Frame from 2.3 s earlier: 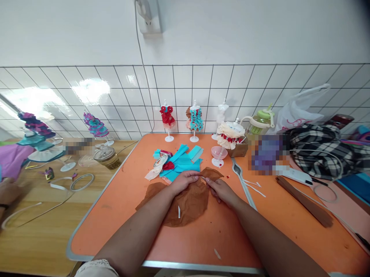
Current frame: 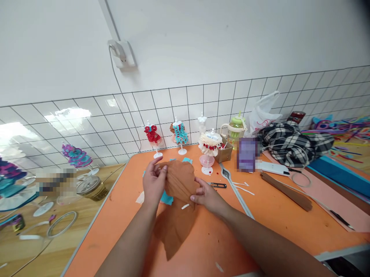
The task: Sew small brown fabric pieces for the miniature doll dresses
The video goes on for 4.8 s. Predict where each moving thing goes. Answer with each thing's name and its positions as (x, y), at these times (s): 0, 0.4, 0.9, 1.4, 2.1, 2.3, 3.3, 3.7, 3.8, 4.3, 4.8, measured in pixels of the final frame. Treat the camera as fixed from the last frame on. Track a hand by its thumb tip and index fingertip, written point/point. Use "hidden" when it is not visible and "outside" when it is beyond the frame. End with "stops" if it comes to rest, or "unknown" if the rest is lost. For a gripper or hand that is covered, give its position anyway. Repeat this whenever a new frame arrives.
large brown fabric sheet: (180, 196) (179, 212) (178, 216) (168, 202) (174, 194) (179, 155) (190, 159) stops
small brown fabric piece: hidden hidden hidden hidden hidden hidden (198, 197) (193, 197) (193, 200) (197, 207) (180, 189)
black thread snips: (218, 185) (218, 185) (218, 185) (218, 185) (218, 185) (218, 185) (212, 186) (208, 187) (207, 188) (204, 192) (196, 193)
short white tape strip: (186, 206) (187, 218) (188, 232) (175, 223) (189, 211) (193, 208) stops
turquoise fabric scraps: (167, 197) (167, 197) (167, 197) (167, 197) (167, 197) (169, 181) (170, 177) stops
left hand: (169, 168)/(162, 158) (170, 190)/(171, 175) (171, 196)/(173, 196) (162, 194)/(164, 193) (172, 194)/(169, 184) (169, 191)/(169, 183) (194, 201)/(189, 187) (192, 196)/(193, 193) (193, 198)/(193, 195) (199, 210)/(201, 210) (183, 193)/(181, 185)
right hand: (189, 197)/(187, 183) (195, 190)/(187, 193) (181, 205)/(178, 196) (181, 188)/(177, 188) (188, 188)/(182, 189) (184, 170)/(181, 161) (202, 195)/(203, 195) (202, 190)/(201, 187) (199, 191)/(198, 187) (197, 192)/(196, 192) (194, 194)/(194, 196)

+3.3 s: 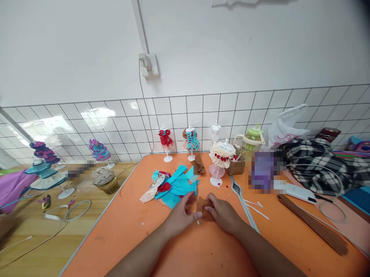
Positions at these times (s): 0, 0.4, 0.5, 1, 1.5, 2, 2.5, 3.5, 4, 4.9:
small brown fabric piece: (204, 208) (199, 207) (199, 210) (202, 219) (186, 196) (185, 194) (186, 195) stops
black thread snips: (220, 200) (217, 199) (215, 200) (211, 203) (203, 203) (198, 217) (202, 219) (200, 218) (199, 216) (199, 213)
left hand: (200, 212)/(196, 195) (199, 206)/(199, 202) (199, 208)/(199, 204) (204, 222)/(207, 223) (190, 201)/(188, 192) (190, 201)/(188, 189) (190, 201)/(188, 188) (192, 204)/(189, 186) (192, 203)/(191, 189) (192, 201)/(188, 188)
right hand: (208, 207)/(210, 206) (209, 201)/(209, 198) (206, 202)/(206, 197) (203, 202)/(203, 202) (201, 204)/(200, 207) (198, 207)/(197, 222) (199, 205)/(198, 219) stops

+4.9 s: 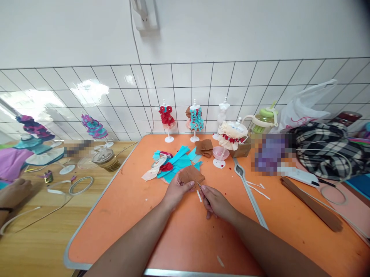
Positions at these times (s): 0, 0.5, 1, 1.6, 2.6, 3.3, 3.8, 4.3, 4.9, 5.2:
small brown fabric piece: (191, 176) (192, 176) (193, 177) (194, 179) (194, 181) (195, 182) (196, 183) (196, 184) (195, 181) (195, 181)
left hand: (195, 182)/(191, 169) (195, 182)/(191, 170) (197, 185)/(194, 172) (197, 185)/(193, 170) (196, 184)/(192, 171) (196, 183)/(193, 171) (197, 186)/(194, 172) (195, 182)/(193, 171) (190, 176)/(190, 172) (191, 178)/(190, 172)

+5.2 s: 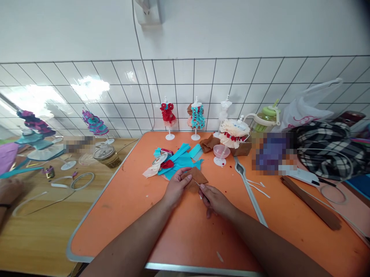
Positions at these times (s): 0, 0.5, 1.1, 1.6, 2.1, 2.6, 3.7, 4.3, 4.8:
small brown fabric piece: (196, 178) (197, 180) (198, 181) (200, 178) (198, 179) (201, 181) (203, 184) (203, 186) (201, 188)
left hand: (192, 176)/(191, 169) (194, 178)/(191, 169) (196, 180)/(192, 170) (196, 179)/(198, 177) (195, 178)/(198, 178) (198, 180)/(196, 181) (198, 180)/(198, 186) stops
right hand: (201, 184)/(201, 196) (202, 183)/(201, 196) (201, 184)/(202, 197) (204, 182)/(203, 195) (202, 183)/(202, 196) (202, 183)/(199, 193) (202, 183)/(199, 193) (202, 182)/(196, 189) (202, 182)/(197, 190)

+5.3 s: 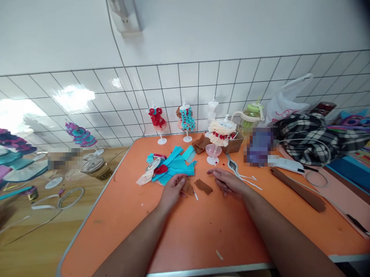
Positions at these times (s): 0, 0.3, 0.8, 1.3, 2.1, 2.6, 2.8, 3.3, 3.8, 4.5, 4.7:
black thread snips: (212, 174) (213, 174) (199, 178) stops
right hand: (213, 173)/(208, 176) (213, 176)/(213, 172) (203, 180)/(198, 174) (202, 190)/(198, 184) (247, 150)/(242, 157) (238, 131)/(237, 130) (254, 146)/(251, 147) (248, 183)/(253, 186) unknown

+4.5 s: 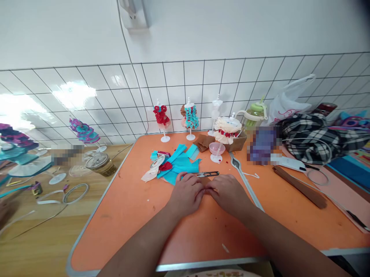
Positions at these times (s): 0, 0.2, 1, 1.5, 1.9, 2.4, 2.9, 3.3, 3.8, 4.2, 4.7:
short white tape strip: hidden hidden (187, 173) (192, 173) (192, 172) (195, 173) (202, 180) (200, 178) (197, 180) (198, 182) (197, 183)
left hand: (204, 190)/(207, 192) (201, 190)/(202, 194) (186, 170)/(190, 169) (195, 177)/(195, 170) (192, 177)/(194, 169) (193, 180)/(196, 171) (197, 181)/(196, 185) (200, 184)/(204, 185) stops
right hand: (208, 188)/(208, 191) (207, 187)/(206, 190) (226, 173)/(217, 171) (244, 175)/(243, 170) (238, 167)/(239, 164) (203, 180)/(198, 178) (206, 175)/(206, 179) (203, 178)/(202, 179) (201, 182)/(197, 183) stops

